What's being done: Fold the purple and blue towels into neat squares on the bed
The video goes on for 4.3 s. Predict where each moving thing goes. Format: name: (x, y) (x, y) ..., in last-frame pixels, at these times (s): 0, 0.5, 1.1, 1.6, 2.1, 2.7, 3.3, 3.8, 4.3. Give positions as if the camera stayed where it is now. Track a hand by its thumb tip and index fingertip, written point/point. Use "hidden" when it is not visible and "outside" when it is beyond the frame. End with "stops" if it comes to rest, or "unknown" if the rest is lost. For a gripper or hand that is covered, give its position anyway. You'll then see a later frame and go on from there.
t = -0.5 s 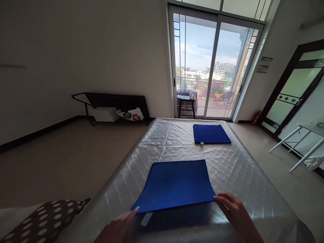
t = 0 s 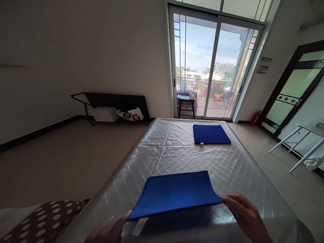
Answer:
blue towel with white tag: (176, 192) (201, 203) (215, 110) (210, 134) (210, 135) (206, 141) (196, 176) (196, 175) (196, 172)
blue towel with white tag: (211, 134) (211, 134) (211, 134) (211, 134) (214, 139) (210, 148) (198, 201) (202, 203) (202, 203)
right hand: (229, 204)/(221, 198) (265, 178)/(260, 171) (242, 100)/(240, 101) (230, 141)/(226, 140) (229, 144)/(226, 143) (226, 152)/(222, 151) (229, 198)/(221, 193) (231, 195)/(224, 192) (232, 178)/(226, 176)

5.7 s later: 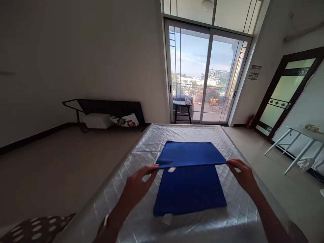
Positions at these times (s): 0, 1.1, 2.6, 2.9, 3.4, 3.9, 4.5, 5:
blue towel with white tag: (190, 154) (190, 183) (193, 174) (183, 211) (186, 147) (186, 172) (184, 188) (184, 187)
blue towel with white tag: (190, 189) (190, 208) (193, 180) (184, 211) (187, 148) hidden hidden hidden
left hand: (157, 173)/(158, 171) (159, 206)/(157, 204) (164, 178)/(164, 173) (147, 172)/(148, 164) (157, 141)/(157, 139) (152, 197)/(160, 194) (150, 216)/(159, 213) (187, 200)/(180, 185)
right hand: (228, 165)/(224, 163) (226, 203)/(221, 203) (225, 188)/(221, 183) (236, 172)/(231, 164) (217, 141)/(215, 140) (218, 187)/(212, 188) (214, 205)/(211, 204) (201, 192)/(204, 180)

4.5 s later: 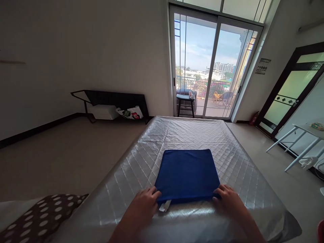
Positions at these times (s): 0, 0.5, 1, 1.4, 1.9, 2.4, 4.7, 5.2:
left hand: (156, 196)/(164, 195) (189, 186)/(183, 172) (174, 180)/(167, 169) (202, 166)/(199, 158) (171, 166)/(162, 160) (190, 154)/(187, 148) unknown
right hand: (215, 192)/(212, 191) (203, 180)/(206, 170) (206, 175)/(209, 166) (203, 164)/(206, 156) (202, 155)/(204, 149) unknown

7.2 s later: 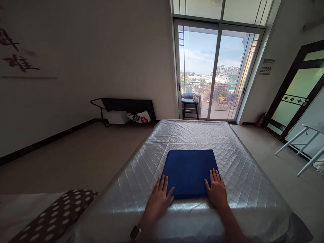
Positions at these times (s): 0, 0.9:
left hand: (172, 190)/(172, 179) (160, 189)/(162, 185)
right hand: (205, 178)/(210, 169) (219, 185)/(219, 180)

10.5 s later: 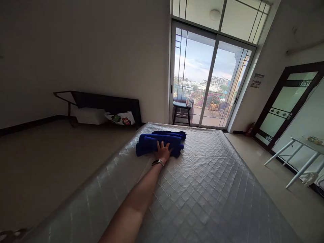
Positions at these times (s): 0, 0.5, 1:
blue towel with white tag: (159, 146) (162, 182) outside
left hand: (173, 146)/(170, 143) (151, 169)/(157, 162) outside

